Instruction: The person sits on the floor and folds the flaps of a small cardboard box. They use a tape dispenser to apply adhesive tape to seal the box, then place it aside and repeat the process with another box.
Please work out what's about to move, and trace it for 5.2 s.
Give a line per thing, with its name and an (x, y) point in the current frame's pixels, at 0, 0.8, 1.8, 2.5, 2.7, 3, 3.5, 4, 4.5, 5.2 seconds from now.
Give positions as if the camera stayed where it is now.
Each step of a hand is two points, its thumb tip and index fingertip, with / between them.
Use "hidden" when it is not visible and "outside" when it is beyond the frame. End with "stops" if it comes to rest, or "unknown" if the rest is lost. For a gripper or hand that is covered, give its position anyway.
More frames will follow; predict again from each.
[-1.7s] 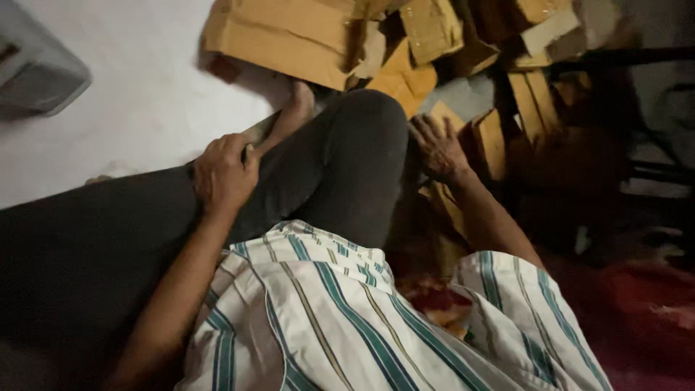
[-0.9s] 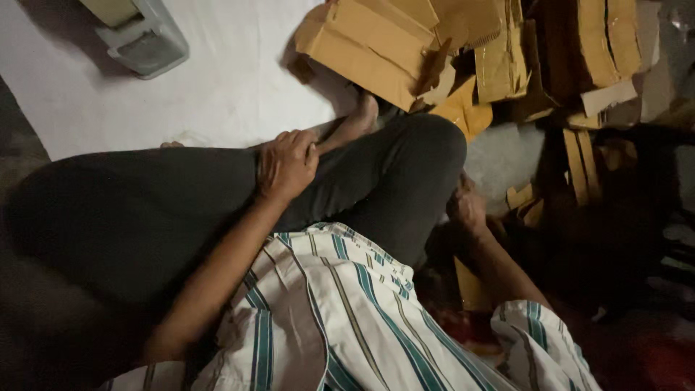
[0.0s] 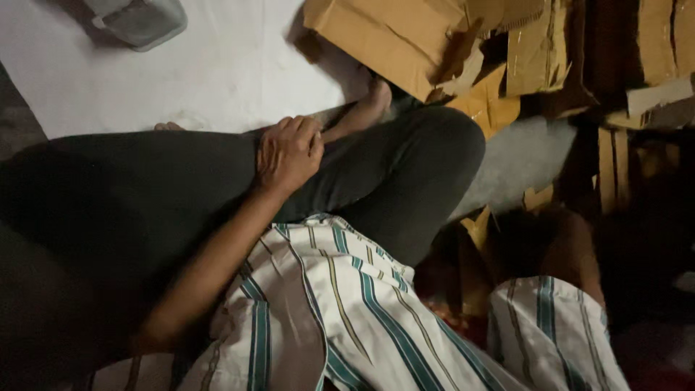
small brown cardboard box: (386, 38) (370, 22) outside (253, 17) (257, 46) (250, 42) (247, 42) (209, 32) (227, 28) (233, 40)
left hand: (319, 132)/(314, 126) (317, 135)/(314, 129) (205, 9)/(222, 17) (237, 44)/(236, 25) (234, 48)/(229, 16) (223, 42)/(218, 12) (223, 37)/(216, 6) (269, 93)/outside (265, 44)/outside (255, 81)/(256, 5)
right hand: (537, 139)/(543, 154) (365, 78)/(384, 22) outside outside outside outside outside (285, 30)/(273, 10) (258, 77)/(252, 52) (304, 11)/(296, 25)

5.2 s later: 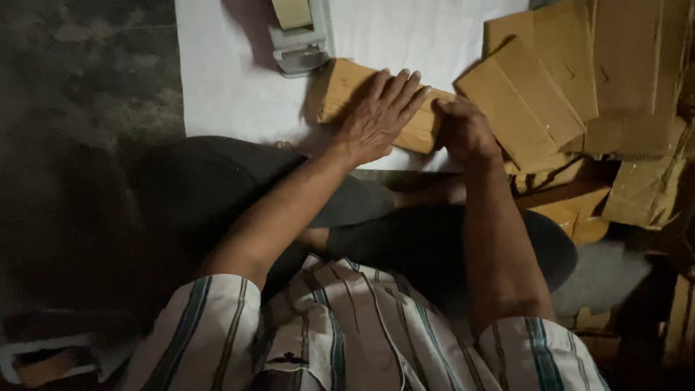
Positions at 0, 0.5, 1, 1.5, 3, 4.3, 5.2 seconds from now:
small brown cardboard box: (382, 106) (374, 118) (375, 104) (380, 103) (370, 107) (402, 134) (406, 133)
left hand: (389, 144)/(419, 91) (386, 159)/(416, 91) (383, 142)/(392, 60) (383, 138)/(382, 59) (401, 140)/(397, 60) (418, 80)/(407, 72) (427, 92)/(414, 75)
right hand: (452, 103)/(440, 110) (453, 101)/(435, 102) (550, 81)/(541, 73) (466, 107)/(463, 119) (446, 104)/(447, 102) (439, 73)/(455, 55) (451, 79)/(445, 93)

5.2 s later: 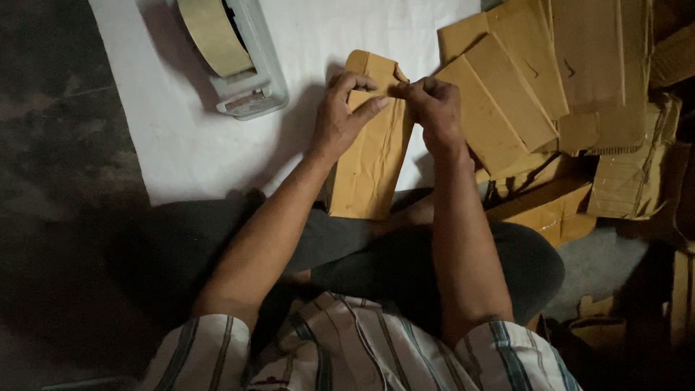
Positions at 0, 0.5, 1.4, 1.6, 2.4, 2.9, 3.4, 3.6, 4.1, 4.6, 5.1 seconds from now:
small brown cardboard box: (371, 141) (373, 145) (370, 152) (368, 154) (365, 154) (359, 154) (358, 150) (363, 154) (366, 142) (346, 137) (330, 127)
left hand: (384, 101)/(370, 88) (385, 105)/(373, 93) (371, 95)/(368, 94) (368, 92)/(358, 99) (356, 87)/(358, 88) (354, 81)/(352, 87) (361, 90)/(353, 85) (371, 99)/(358, 89) (328, 117)/(309, 98) (306, 90)/(297, 83) (298, 77)/(281, 69)
right hand: (405, 87)/(402, 100) (411, 69)/(401, 71) (406, 86)/(395, 76) (407, 90)/(396, 79) (412, 92)/(407, 84) (387, 88)/(383, 89) (387, 86)/(387, 90) (388, 83)/(385, 85) (279, 95)/(257, 46) (265, 74)/(263, 13) (244, 36)/(247, 39)

